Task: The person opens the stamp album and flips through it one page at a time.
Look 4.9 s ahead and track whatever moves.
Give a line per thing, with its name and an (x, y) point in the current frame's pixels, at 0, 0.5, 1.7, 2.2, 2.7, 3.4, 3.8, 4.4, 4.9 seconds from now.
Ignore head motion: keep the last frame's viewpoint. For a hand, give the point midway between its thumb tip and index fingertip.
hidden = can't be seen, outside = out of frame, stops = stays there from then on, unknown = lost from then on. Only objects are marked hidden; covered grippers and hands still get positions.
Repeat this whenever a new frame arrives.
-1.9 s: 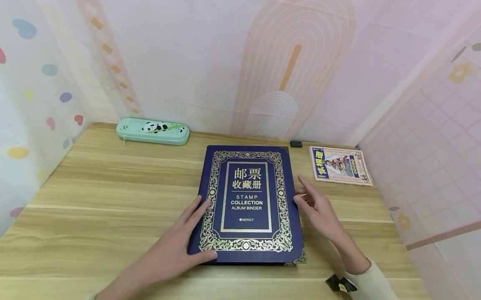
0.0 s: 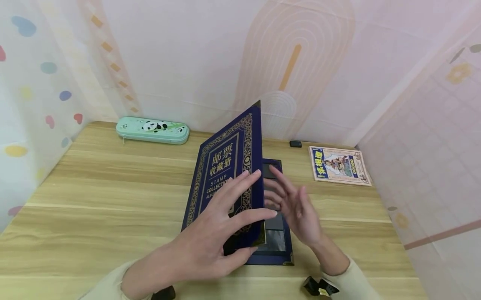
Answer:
dark blue stamp album binder: (232, 192) (231, 200) (207, 201) (205, 202) (202, 203) stops
left hand: (252, 230) (219, 218) (70, 197) (62, 206) (69, 213) (145, 210) (180, 193) (193, 199) (195, 201)
right hand: (269, 174) (258, 214) (278, 217) stops

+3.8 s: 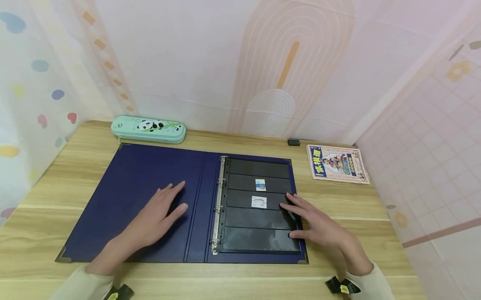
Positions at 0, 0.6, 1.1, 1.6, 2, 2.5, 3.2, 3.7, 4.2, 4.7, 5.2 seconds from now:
black album page with blue and white stamps: (258, 204) (258, 204) (258, 204) (257, 203) (256, 202) (256, 199) (250, 197) (235, 191) (229, 191) (215, 186) (201, 180)
left hand: (176, 194) (190, 200) (191, 202) (190, 202) (190, 202) (191, 198) (219, 197) (218, 185) (212, 186) (190, 173) (176, 163)
right hand: (273, 217) (274, 186) (271, 175) (270, 177) (275, 173) (280, 180) (259, 183) (250, 180) (253, 182) (262, 194) (267, 211)

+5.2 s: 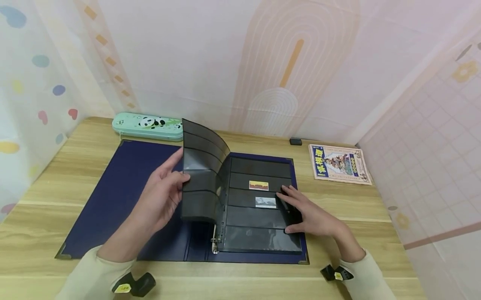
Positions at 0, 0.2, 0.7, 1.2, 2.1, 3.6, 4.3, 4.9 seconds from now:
black album page with blue and white stamps: (204, 178) (201, 175) (186, 179) (174, 186) (172, 195) (177, 200) stops
left hand: (178, 161) (174, 157) (152, 155) (134, 162) (127, 179) (144, 198) stops

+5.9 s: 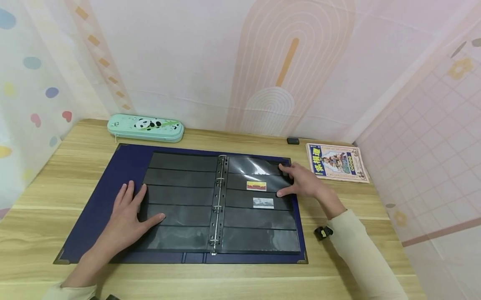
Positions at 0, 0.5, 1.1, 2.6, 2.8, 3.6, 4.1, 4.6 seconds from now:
black album page with red-yellow and grey stamps: (258, 203) (258, 204) (258, 204) (247, 201) (241, 200) (226, 197) (215, 193) (201, 191)
left hand: (145, 200) (145, 200) (144, 200) (199, 202) (209, 202) (202, 189) (185, 181) (170, 171)
right hand: (266, 178) (271, 174) (279, 195) (259, 197) (252, 197) (239, 200) (257, 192) (269, 190)

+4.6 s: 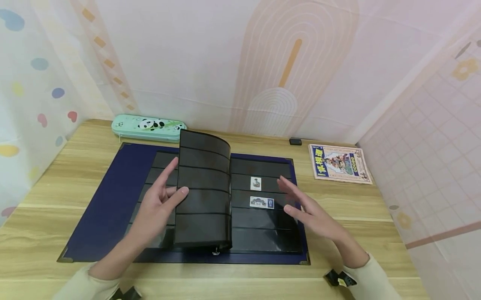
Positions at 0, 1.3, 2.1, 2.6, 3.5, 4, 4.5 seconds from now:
black album page with red-yellow and grey stamps: (204, 191) (183, 184) (170, 194) (170, 195) (173, 199) (175, 201) (177, 203)
left hand: (173, 172) (148, 159) (124, 169) (128, 173) (135, 181) (139, 188) (144, 197)
right hand: (271, 191) (272, 212) (272, 212) unknown

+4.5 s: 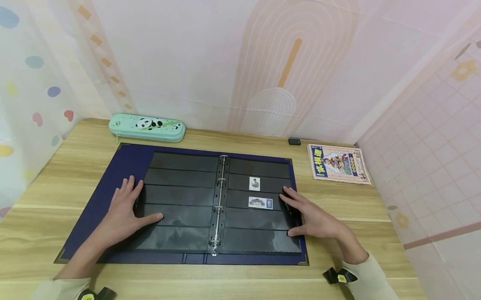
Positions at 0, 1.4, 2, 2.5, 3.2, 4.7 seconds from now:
black album page with portrait and blue-grey stamps: (259, 205) (259, 205) (259, 205) (259, 204) (260, 205) (240, 198)
right hand: (271, 213) (272, 176) (273, 178) (275, 182) (281, 202) (252, 187)

